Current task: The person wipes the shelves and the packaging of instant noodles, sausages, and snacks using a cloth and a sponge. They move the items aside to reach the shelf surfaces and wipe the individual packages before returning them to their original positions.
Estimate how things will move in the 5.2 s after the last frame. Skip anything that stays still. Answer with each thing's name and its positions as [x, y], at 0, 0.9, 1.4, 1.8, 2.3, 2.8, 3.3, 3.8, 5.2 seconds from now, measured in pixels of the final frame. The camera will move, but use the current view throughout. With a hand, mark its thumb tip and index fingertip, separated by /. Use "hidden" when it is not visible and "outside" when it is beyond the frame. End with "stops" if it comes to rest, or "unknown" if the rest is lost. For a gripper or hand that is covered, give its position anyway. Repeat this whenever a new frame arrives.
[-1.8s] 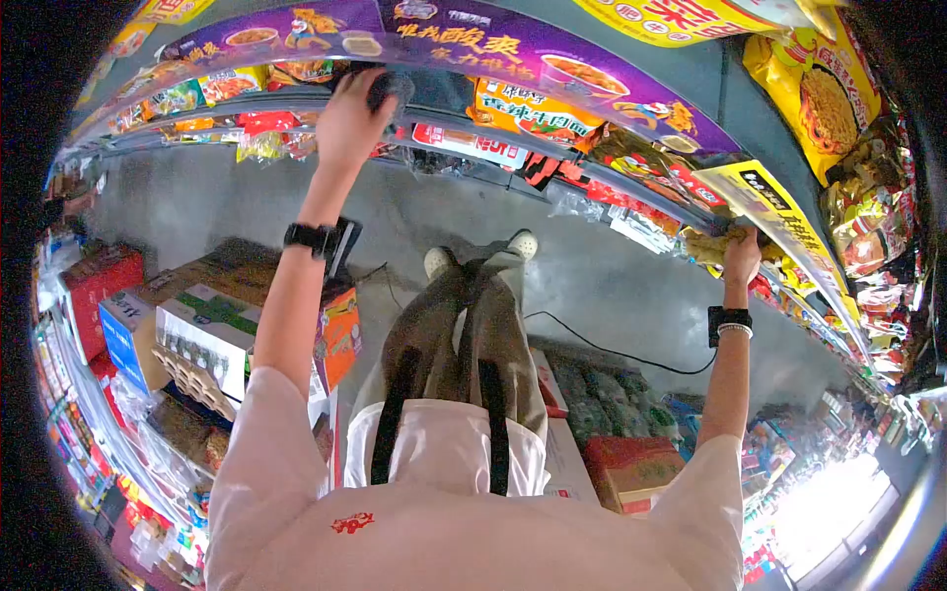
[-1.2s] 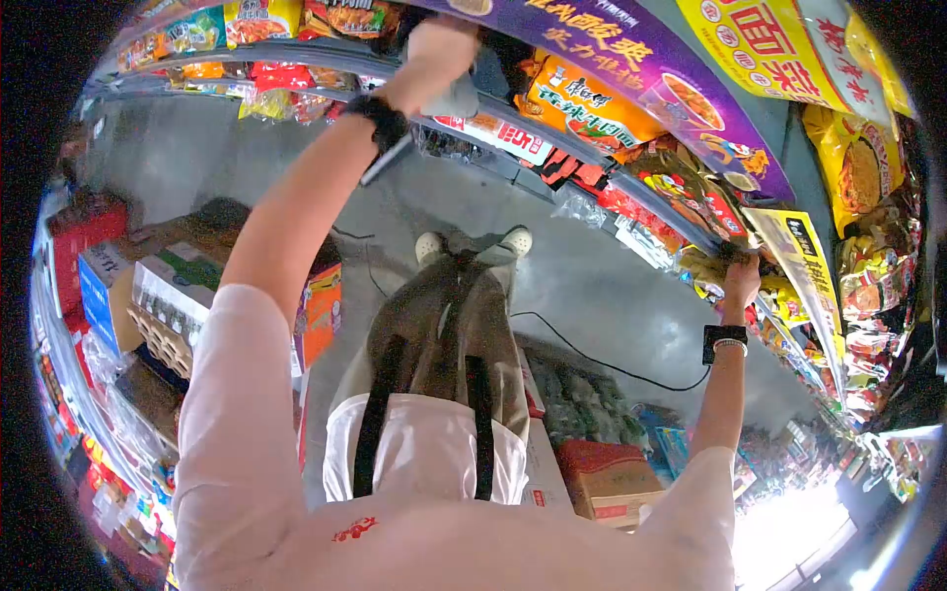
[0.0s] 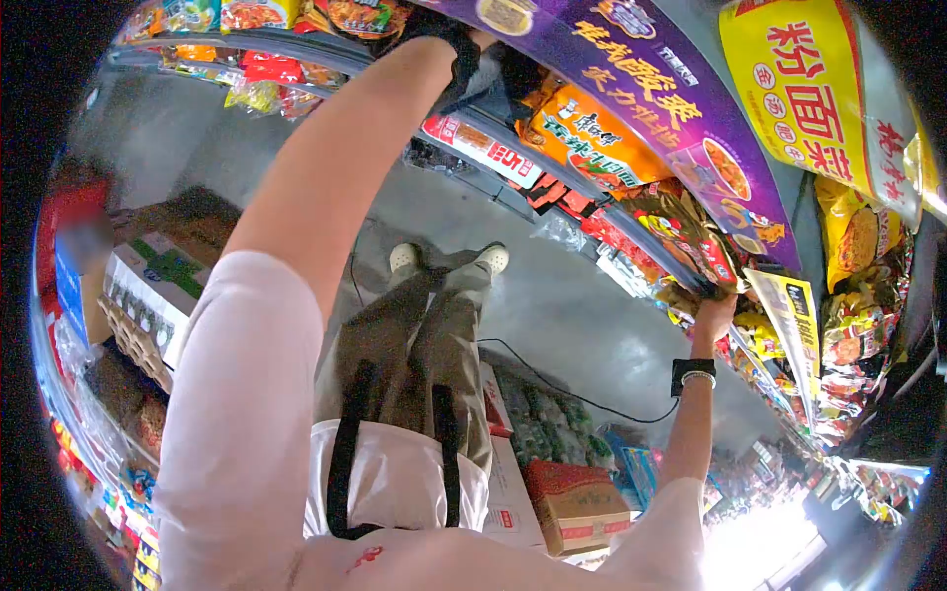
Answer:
gray cleaning cloth: [493, 92] [439, 122] [426, 271] [385, 250] [407, 314] [411, 296] [396, 299] [381, 308] [390, 297]
olive-yellow cleaning cloth: [695, 300] [692, 312] [476, 290] [425, 221] [466, 19] [420, 58] [466, 37] [453, 30] [472, 63]
left hand: [508, 6]/outside [470, 110]/[472, 80] [428, 287]/[440, 244] [402, 260]/[381, 187] [419, 316]/[416, 288] [420, 301]/[417, 290] [405, 302]/[403, 291] [389, 308]/[387, 299] [397, 295]/[397, 287]
right hand: [713, 289]/[732, 287] [718, 316]/[726, 318] [512, 273]/[496, 244] [404, 219]/[433, 175] [438, 35]/[476, 3] [424, 78]/[413, 46] [438, 24]/[455, 15] [419, 37]/[438, 27] [456, 48]/[478, 29]

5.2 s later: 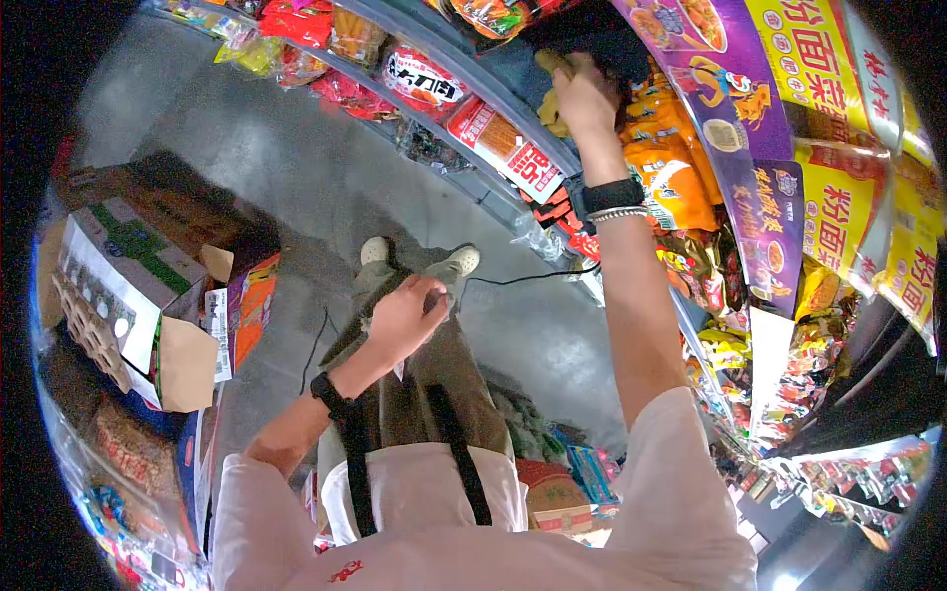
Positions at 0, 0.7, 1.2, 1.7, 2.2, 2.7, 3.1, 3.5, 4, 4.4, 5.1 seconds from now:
gray cleaning cloth: [432, 303] [427, 303] [431, 305] [414, 301] [318, 323] [412, 320] [567, 364] [589, 345] [713, 381] [770, 370] [744, 337]
olive-yellow cleaning cloth: [556, 89] [536, 159] [516, 88] [548, 127] [492, 372] [635, 391] [764, 383] [758, 378] [761, 374] [769, 374] [752, 408]
left hand: [443, 301]/[439, 293] [439, 304]/[434, 292] [441, 303]/[435, 295] [424, 302]/[417, 292] [292, 288]/[292, 273] [412, 315]/[396, 277] [580, 371]/[568, 330] [599, 346]/[591, 314] [721, 385]/[718, 350] [785, 361]/[785, 328] [768, 320]/[767, 300]
right hand: [549, 70]/[569, 58] [553, 124]/[531, 124] [521, 73]/[512, 62] [539, 103]/[542, 99] [491, 355]/[493, 333] [648, 387]/[653, 382] [763, 376]/[777, 379] [757, 371]/[771, 373] [756, 365]/[772, 367] [765, 368]/[779, 370] [758, 407]/[763, 407]

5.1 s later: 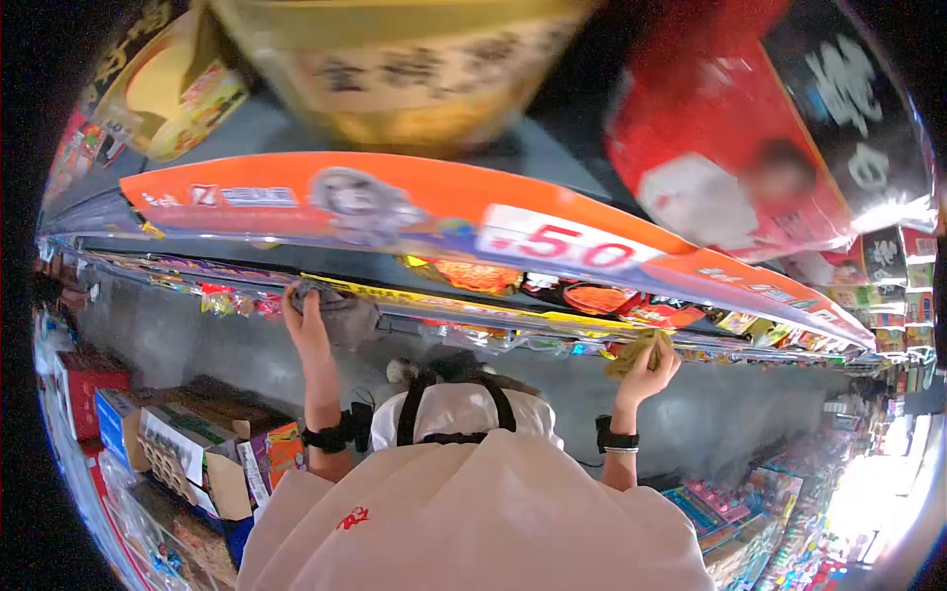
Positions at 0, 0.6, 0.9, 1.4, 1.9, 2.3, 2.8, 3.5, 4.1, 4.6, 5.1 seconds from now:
gray cleaning cloth: [337, 312] [426, 320] [521, 345] [471, 257] [417, 298] [361, 205] [492, 311] [589, 302] [593, 303] [651, 320] [647, 313]
olive-yellow cleaning cloth: [636, 355] [650, 354] [647, 352] [647, 353] [644, 356] [642, 358] [644, 358] [644, 339] [673, 348] [683, 327] [687, 317]
left hand: [310, 291]/[301, 281] [429, 312]/[401, 308] [523, 339]/[499, 324] [481, 260]/[456, 230] [412, 276]/[386, 247] [371, 208]/[352, 185] [503, 310]/[497, 293] [597, 318]/[604, 302] [596, 312]/[601, 298] [653, 329]/[661, 318] [651, 318]/[659, 308]
right hand: [649, 345]/[658, 340] [659, 345]/[667, 339] [658, 345]/[665, 339] [656, 344]/[665, 338] [657, 342]/[665, 338] [660, 344]/[667, 340] [656, 342]/[665, 338] [647, 326]/[660, 320] [672, 342]/[682, 334] [685, 305]/[691, 296] [688, 305]/[692, 304]

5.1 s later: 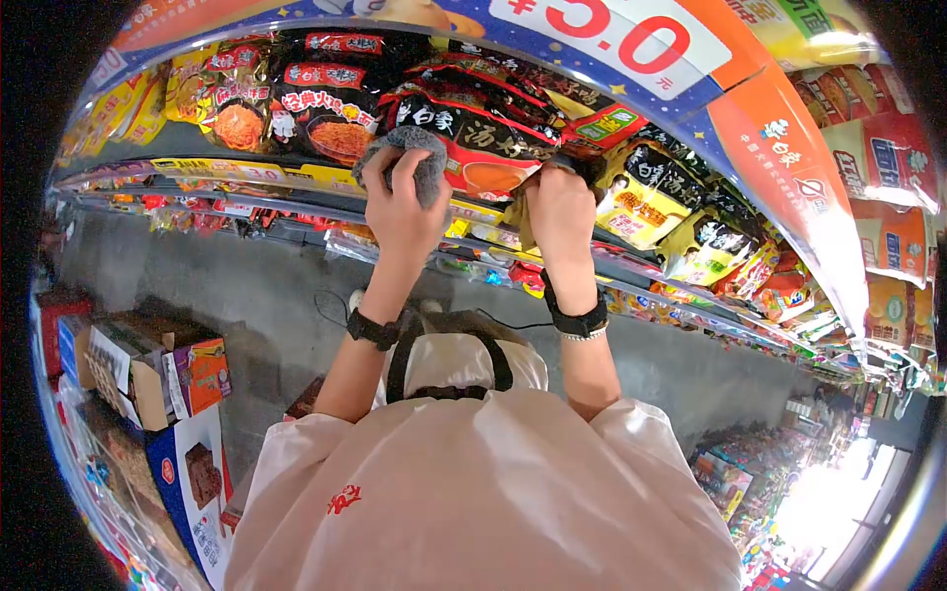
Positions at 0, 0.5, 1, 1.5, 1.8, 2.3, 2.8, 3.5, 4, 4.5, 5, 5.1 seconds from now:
gray cleaning cloth: [414, 160] [412, 160] [411, 160] [414, 163] [415, 162] [416, 163] [415, 163] [379, 144] [229, 25] hidden hidden hidden
olive-yellow cleaning cloth: [536, 199] [538, 241] [536, 194] [549, 169] [527, 179] [547, 161] [604, 232] [752, 195] [735, 207] [746, 200] [720, 193] [727, 192]
left hand: [436, 175]/[422, 149] [435, 176]/[420, 150] [437, 178]/[422, 150] [440, 183]/[423, 153] [438, 179]/[423, 152] [437, 178]/[423, 152] [440, 181]/[421, 152] [435, 216]/[382, 140] [285, 37]/outside unknown
right hand: [536, 182]/[545, 182] [554, 223]/[559, 223] [557, 165]/[563, 156] [533, 193]/[545, 174] [537, 183]/[550, 162] [539, 172]/[546, 170] [631, 228]/[648, 205] [765, 182]/[800, 176] [783, 189]/[811, 182] [801, 179]/[817, 173] [795, 180]/[818, 183] [795, 176]/[817, 185]

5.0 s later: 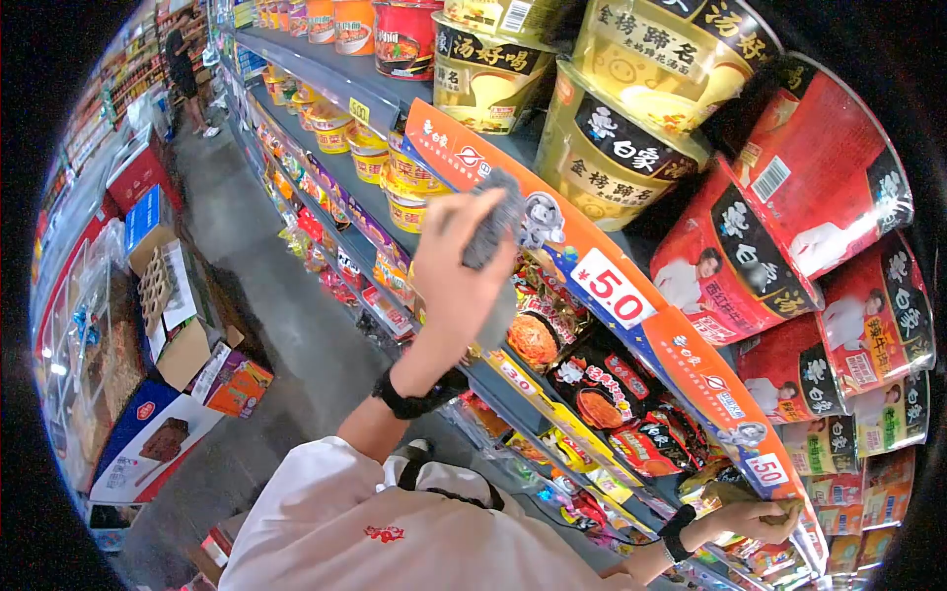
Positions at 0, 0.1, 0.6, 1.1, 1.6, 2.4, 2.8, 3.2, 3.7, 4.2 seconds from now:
gray cleaning cloth: [494, 229] [501, 229] [423, 161] [448, 171] [525, 236] [484, 226] [472, 322] [488, 399] [478, 425] [498, 425]
olive-yellow cleaning cloth: [762, 510] [764, 509] [751, 502] [753, 507] [751, 506] [750, 505] [729, 518] [555, 497] [499, 473] [498, 476]
left hand: [498, 231]/[495, 196] [502, 237]/[500, 201] [436, 176]/[426, 140] [451, 181]/[449, 148] [550, 275]/[559, 235] [491, 242]/[493, 202] [481, 327]/[490, 294] [473, 428]/[509, 378] [444, 440]/[471, 393] [449, 424]/[453, 403]
right hand: [788, 508]/[798, 506] [789, 507]/[799, 506] [791, 505]/[798, 499] [786, 511]/[796, 506] [787, 508]/[797, 501] [784, 512]/[797, 506] [770, 534]/[778, 525] [567, 474]/[583, 443] [505, 450]/[503, 443] [522, 447]/[518, 437]

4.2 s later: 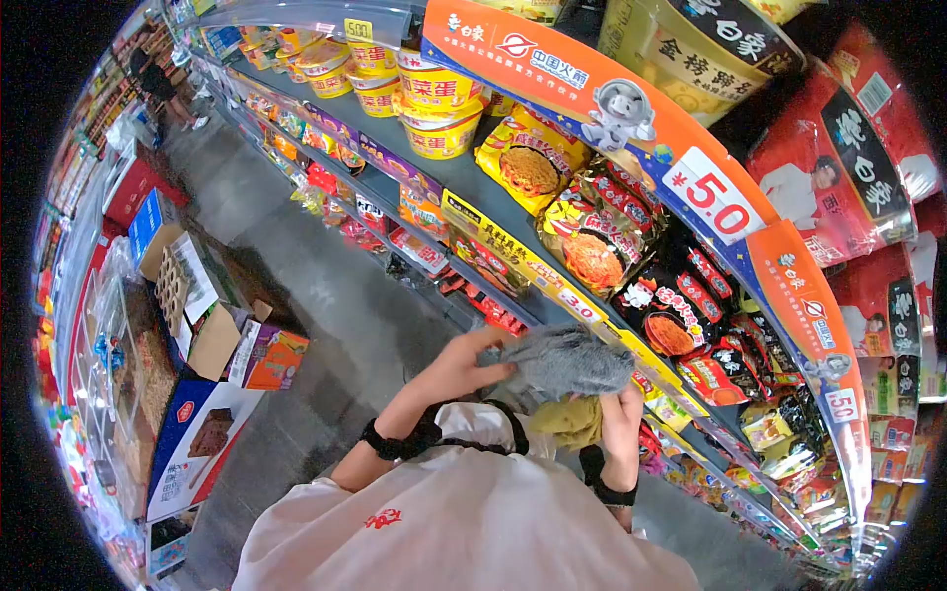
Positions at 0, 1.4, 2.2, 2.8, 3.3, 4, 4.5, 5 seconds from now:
gray cleaning cloth: [567, 363] [553, 310] [674, 404] [624, 373] [695, 430] [730, 463] [735, 471] [744, 479]
olive-yellow cleaning cloth: [570, 421] [540, 360] [652, 435] [604, 410] [679, 462] [714, 487] [723, 495] [727, 500]
left hand: [512, 369]/[514, 344] [472, 332]/[477, 311] [511, 362]/[518, 350] [536, 375]/[545, 366] [621, 422]/[626, 413] [647, 465]/[654, 454] [670, 468]/[670, 458] [636, 464]/[641, 450]
right hand: [594, 385]/[588, 374] [567, 313]/[552, 305] [702, 417]/[681, 407] [645, 378]/[637, 373] [708, 434]/[703, 429] [744, 467]/[736, 461] [746, 472]/[742, 468] [756, 484]/[745, 479]

